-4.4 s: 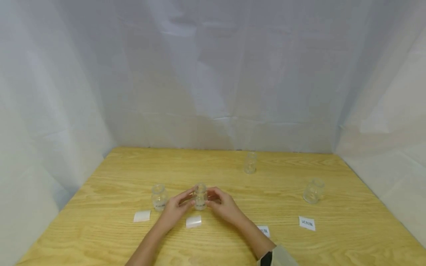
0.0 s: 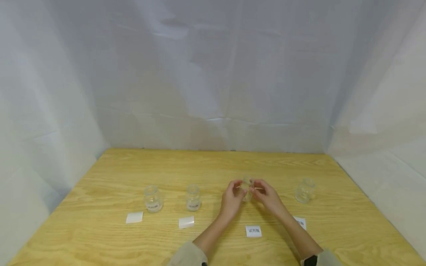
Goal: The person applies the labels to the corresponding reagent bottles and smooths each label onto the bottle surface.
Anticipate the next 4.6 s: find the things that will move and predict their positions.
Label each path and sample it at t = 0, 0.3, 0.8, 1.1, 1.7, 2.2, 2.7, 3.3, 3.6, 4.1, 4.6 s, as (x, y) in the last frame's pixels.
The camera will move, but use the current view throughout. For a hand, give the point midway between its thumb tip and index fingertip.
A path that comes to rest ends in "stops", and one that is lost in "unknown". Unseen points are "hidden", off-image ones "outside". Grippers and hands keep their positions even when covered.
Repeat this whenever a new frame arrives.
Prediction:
small clear glass bottle: (247, 189) (247, 191) (246, 195) (245, 196) stops
white printed label: (254, 231) (254, 231) (254, 231) (254, 231) (254, 231) (254, 231) (253, 230) (253, 230) (252, 229) (252, 226) (254, 220)
left hand: (238, 183) (238, 185) (237, 189) (236, 190) (234, 192) (239, 210) (242, 226) (242, 227) (242, 227) (242, 223) (242, 215)
right hand: (244, 183) (244, 186) (242, 189) (242, 191) (240, 191) (251, 210) (248, 227) (247, 227) (247, 226) (247, 222) (251, 212)

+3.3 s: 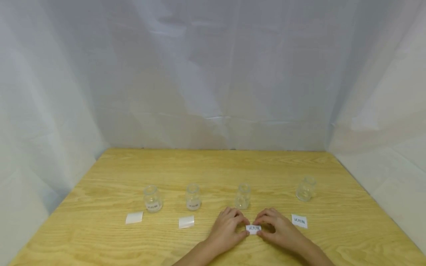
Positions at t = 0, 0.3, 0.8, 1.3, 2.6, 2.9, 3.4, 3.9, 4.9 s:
white printed label: (254, 229) (253, 228) (252, 225) (255, 219) (252, 222) (253, 223) (254, 215) (255, 213) (261, 206)
glossy white label backing paper: hidden hidden hidden hidden hidden hidden (249, 217) (244, 215) (246, 229)
left hand: (243, 226) (243, 226) (243, 223) (243, 214) (246, 220) (245, 218) (239, 210) (233, 208) (232, 222)
right hand: (248, 226) (248, 225) (248, 222) (251, 211) (246, 219) (247, 218) (252, 212) (253, 210) (260, 203)

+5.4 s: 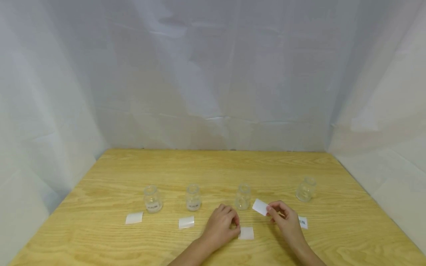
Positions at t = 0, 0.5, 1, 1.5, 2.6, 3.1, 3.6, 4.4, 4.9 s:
white printed label: (260, 207) (257, 210) (254, 213) (252, 216) (251, 215) (247, 205) (245, 206) stops
left hand: (232, 223) (236, 215) (244, 215) (245, 215) (239, 210) (235, 205) (233, 204) (232, 202) (231, 201)
right hand: (260, 204) (257, 207) (252, 210) (250, 210) (250, 211) (245, 203) stops

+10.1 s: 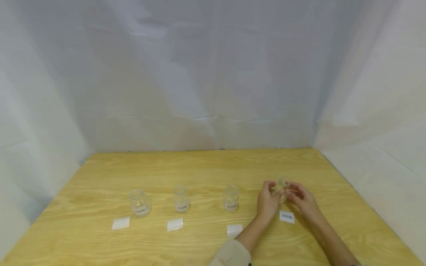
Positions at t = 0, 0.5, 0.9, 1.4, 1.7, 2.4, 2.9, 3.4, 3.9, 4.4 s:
wide clear glass bottle: (281, 191) (274, 193) (273, 196) stops
left hand: (272, 185) (265, 189) (262, 192) (264, 202) (270, 214) (271, 217) (270, 217) (270, 217) (271, 215) (270, 213)
right hand: (278, 185) (272, 189) (270, 191) (280, 197) (279, 211) (278, 216) (279, 218) (279, 216) (278, 211) (277, 206)

